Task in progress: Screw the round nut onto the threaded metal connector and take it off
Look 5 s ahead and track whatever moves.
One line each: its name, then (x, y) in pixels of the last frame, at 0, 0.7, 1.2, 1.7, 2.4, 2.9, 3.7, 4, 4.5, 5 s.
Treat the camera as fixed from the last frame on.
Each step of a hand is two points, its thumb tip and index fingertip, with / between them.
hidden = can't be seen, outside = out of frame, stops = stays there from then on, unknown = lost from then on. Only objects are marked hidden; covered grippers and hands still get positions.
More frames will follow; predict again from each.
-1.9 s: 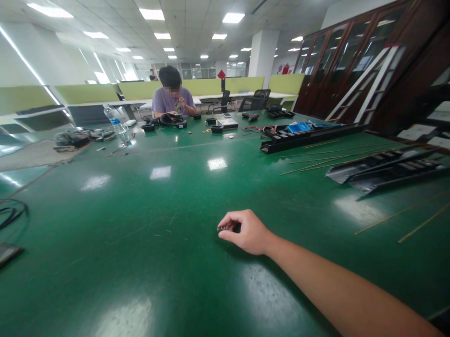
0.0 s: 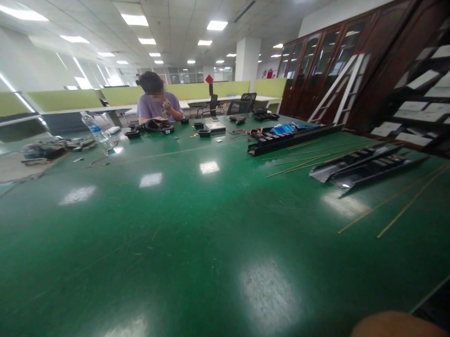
threaded metal connector with grey body: hidden hidden (186, 251) (186, 256) (188, 256) (188, 257) stops

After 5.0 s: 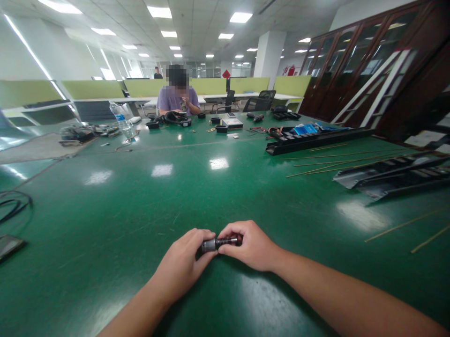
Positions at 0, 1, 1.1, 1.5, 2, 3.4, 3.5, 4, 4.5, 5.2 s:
threaded metal connector with grey body: (213, 244) (211, 243) (211, 243) (211, 242) (210, 242) (208, 241) (209, 241) (207, 239) (205, 237) (203, 237)
left hand: (213, 253)/(216, 239) (211, 251)/(212, 238) (211, 251)/(213, 237) (210, 251)/(212, 237) (210, 249)/(211, 236) (209, 248)/(210, 234) (208, 247)/(209, 234) (206, 247)/(208, 233) (206, 245)/(206, 232) (203, 244)/(204, 231)
right hand: (221, 250)/(218, 246) (221, 246)/(218, 242) (221, 246)/(217, 242) (222, 246)/(219, 242) (222, 244)/(219, 241) (222, 244)/(220, 240) (221, 243)/(221, 239) (222, 242)/(221, 239) (223, 240)/(222, 237) (224, 238)/(223, 235)

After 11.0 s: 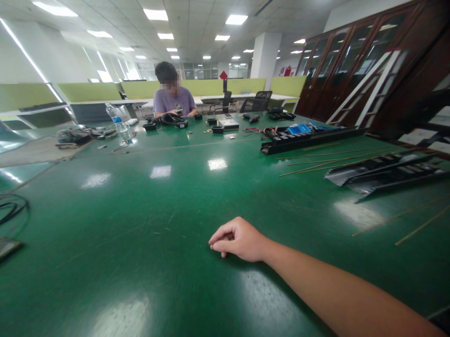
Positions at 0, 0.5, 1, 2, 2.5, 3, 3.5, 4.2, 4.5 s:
threaded metal connector with grey body: hidden hidden (142, 243) (204, 243) stops
right hand: (213, 249)/(208, 247) (213, 251)/(209, 247) (217, 235)/(213, 225) (213, 249)/(209, 238) (215, 249)/(209, 238) (214, 249)/(208, 241) stops

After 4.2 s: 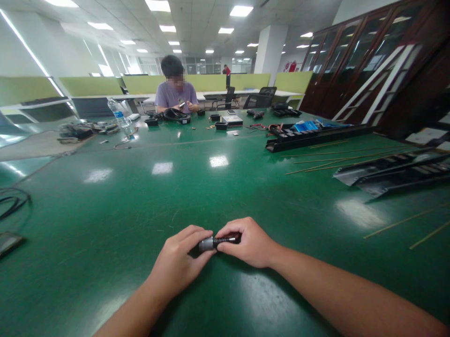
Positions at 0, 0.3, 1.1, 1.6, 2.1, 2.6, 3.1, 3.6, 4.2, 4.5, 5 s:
threaded metal connector with grey body: (211, 242) (211, 243) (211, 242) (209, 242) (208, 241) (206, 240) (205, 239) (203, 237) (202, 237) stops
left hand: (211, 249)/(214, 236) (211, 249)/(214, 236) (211, 248)/(214, 234) (210, 247)/(212, 234) (209, 246)/(211, 233) (207, 245)/(210, 232) (206, 244)/(209, 231) (205, 242)/(207, 230) (203, 242)/(205, 229) stops
right hand: (220, 247)/(214, 242) (220, 249)/(214, 242) (218, 247)/(215, 242) (220, 246)/(216, 241) (219, 244)/(216, 240) (219, 244)/(216, 240) (219, 242)/(216, 238) (219, 243)/(217, 238) (219, 239)/(217, 236) stops

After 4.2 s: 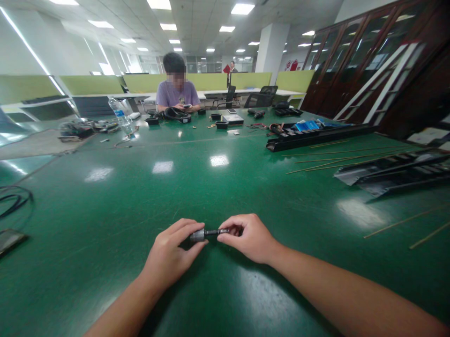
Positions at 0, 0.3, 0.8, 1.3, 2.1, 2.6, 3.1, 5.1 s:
small dark round nut: (225, 230) (226, 230) (227, 228) (227, 226) hidden hidden (221, 240) hidden
right hand: (219, 238)/(217, 235) (219, 237)/(218, 234) (221, 236)/(219, 232) (221, 234)/(220, 231) (221, 233)/(224, 236) (220, 234)/(223, 236) (217, 248)/(216, 243) (217, 255)/(212, 247)

